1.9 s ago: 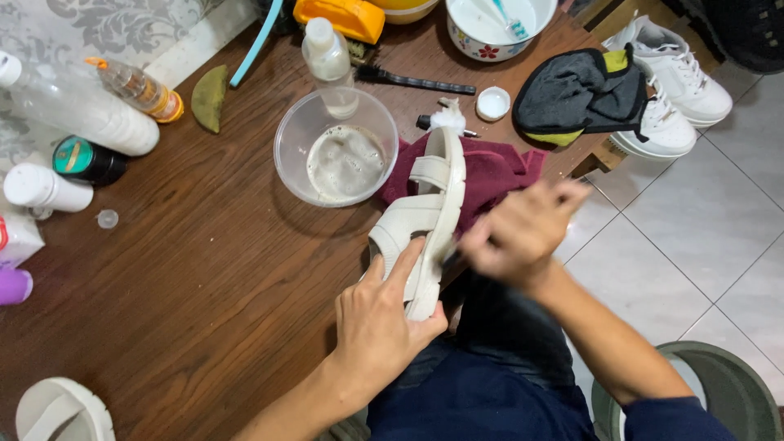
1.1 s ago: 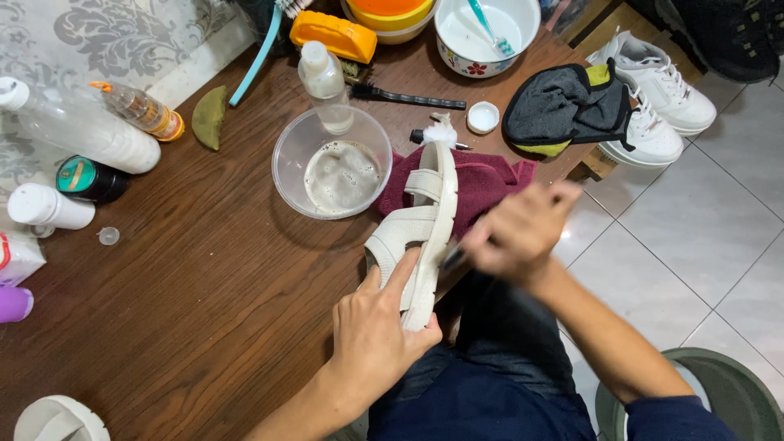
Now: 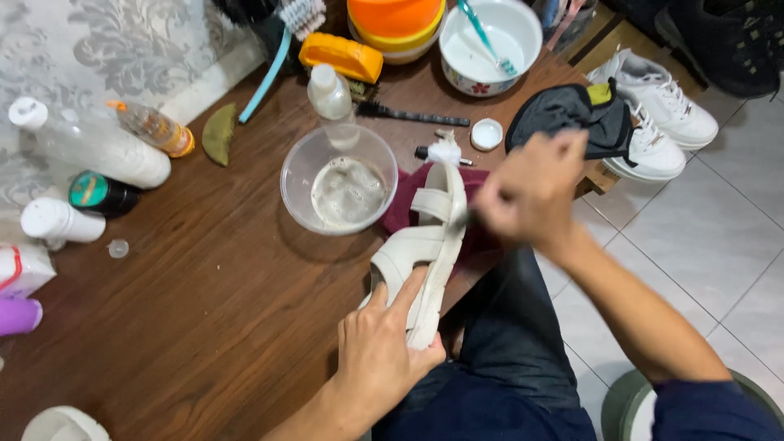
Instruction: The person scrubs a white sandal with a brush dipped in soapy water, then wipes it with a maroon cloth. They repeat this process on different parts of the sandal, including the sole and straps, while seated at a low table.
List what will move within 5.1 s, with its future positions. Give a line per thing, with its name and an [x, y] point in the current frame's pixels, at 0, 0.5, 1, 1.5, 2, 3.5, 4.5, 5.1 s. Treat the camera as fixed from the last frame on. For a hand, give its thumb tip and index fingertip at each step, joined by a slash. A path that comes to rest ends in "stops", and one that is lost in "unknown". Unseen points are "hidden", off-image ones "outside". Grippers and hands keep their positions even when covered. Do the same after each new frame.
white strapped sandal: [424, 254] [420, 252] [399, 251] [416, 278] [420, 272] [411, 261] [411, 260] [379, 268]
small black-handled scrub brush: [496, 198] [495, 194] [498, 209] [492, 189] hidden [570, 252] [474, 250] [458, 189]
maroon cloth: [466, 208] [466, 208] [466, 208] [462, 232] [507, 230] [482, 296] [445, 286] [446, 271]
left hand: [434, 337]/[424, 263] [433, 338]/[421, 264] [409, 339]/[395, 266] [419, 354]/[418, 280] [417, 353]/[418, 280] [419, 341]/[407, 270] [418, 333]/[383, 265] [384, 349]/[320, 306]
right hand: [505, 179]/[512, 199] [493, 173]/[503, 199] [476, 220]/[485, 201] [468, 204]/[461, 178] [552, 197]/[533, 177] [554, 263]/[521, 252] [474, 237]/[452, 218] [449, 204]/[451, 190]

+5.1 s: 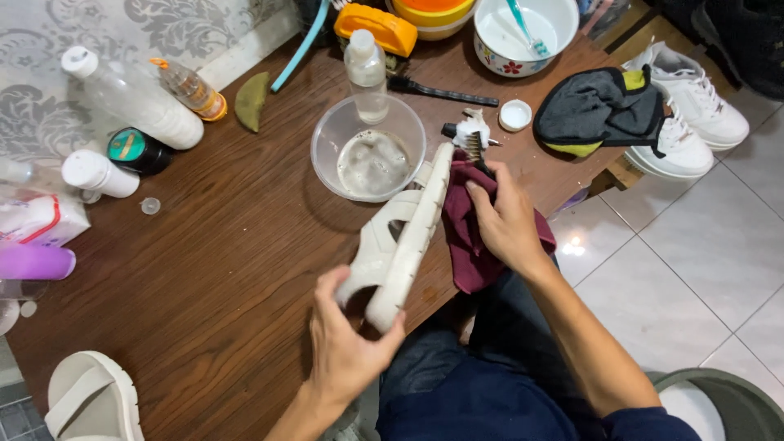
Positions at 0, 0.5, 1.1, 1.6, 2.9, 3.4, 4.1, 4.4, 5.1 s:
white strapped sandal: [402, 239] [402, 271] [401, 274] [435, 303] [459, 230] [466, 226] [470, 223] stops
small black-handled scrub brush: [483, 168] [468, 117] [402, 167] [418, 159] [527, 215] [520, 242] [530, 240] [537, 249] [556, 214]
maroon cloth: [475, 233] [458, 165] stops
left hand: [401, 317]/[343, 270] [409, 344]/[382, 336] [439, 341]/[391, 323] [428, 391]/[436, 356] [473, 305]/[451, 268] [477, 297]/[463, 259] [485, 292]/[469, 255] [487, 288]/[469, 256] [487, 285]/[475, 255]
right hand: [473, 183]/[476, 169] [468, 128]/[454, 103] [408, 156]/[414, 156] [423, 164]/[408, 154] [525, 189]/[534, 213] [512, 218]/[537, 237] [532, 217]/[542, 235] [532, 229]/[545, 244] [556, 193]/[573, 213]

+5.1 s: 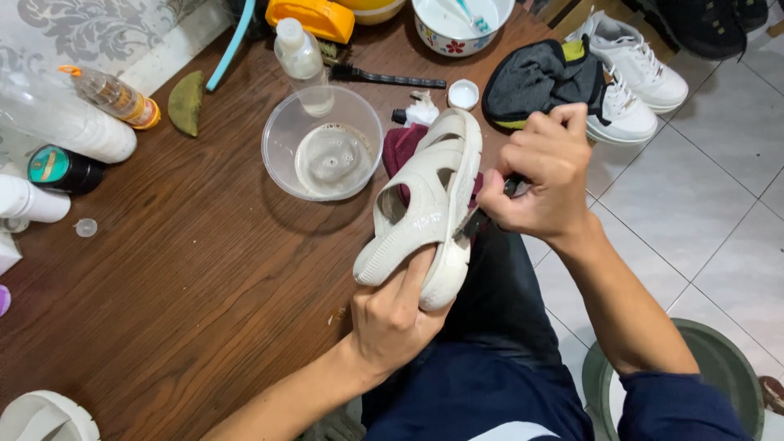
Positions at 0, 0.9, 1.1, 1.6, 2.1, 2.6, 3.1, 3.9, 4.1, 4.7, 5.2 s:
white strapped sandal: [428, 208] [426, 210] [420, 205] [417, 203] [433, 204] [436, 208] [463, 193] [477, 189] [479, 190] [470, 194] [465, 190]
small black-handled scrub brush: [505, 191] [498, 240] [500, 198] [501, 197] [509, 197] [525, 212] [580, 181] [567, 197] [570, 190] [555, 239] [545, 240]
left hand: [446, 270]/[430, 241] [457, 276]/[427, 245] [438, 269]/[418, 242] [435, 267]/[415, 237] [455, 263]/[435, 239] [461, 266]/[448, 239] [495, 251]/[483, 218] [494, 257]/[495, 221] [495, 259]/[496, 219] [477, 272]/[492, 223] [464, 267]/[484, 219]
right hand: [503, 170]/[521, 188] [484, 214]/[507, 237] [497, 173]/[510, 202] [497, 171]/[513, 199] [506, 176]/[526, 197] [527, 186]/[552, 206] [581, 157]/[599, 179] [560, 188]/[575, 208] [572, 163]/[593, 186] [553, 218]/[573, 235] [545, 207]/[565, 228]

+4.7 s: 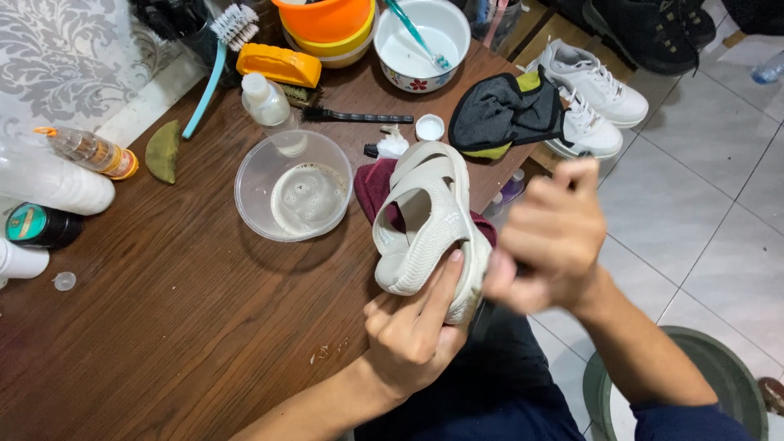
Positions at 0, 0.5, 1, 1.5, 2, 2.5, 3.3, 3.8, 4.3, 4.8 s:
white strapped sandal: [434, 229] [428, 225] [426, 228] [424, 225] stops
small black-handled scrub brush: [514, 269] [505, 270] [498, 275] [502, 254] [507, 237] [510, 230] [513, 223] [511, 219] [509, 221] [506, 212]
left hand: [445, 305]/[455, 256] [434, 300]/[447, 252] [446, 288]/[443, 255] [452, 286]/[441, 256] [444, 287]/[439, 255] [455, 277]/[440, 253] [453, 278]/[435, 254] [450, 279]/[426, 250] [449, 278]/[429, 251] [452, 279]/[436, 255]
right hand: [510, 249]/[531, 265] [504, 239]/[523, 258] [488, 245]/[515, 263] [511, 226]/[521, 245] [516, 211]/[524, 230] [520, 208]/[530, 226] [527, 197]/[538, 221] [515, 193]/[524, 219] [510, 193]/[522, 221] [507, 186]/[520, 212]

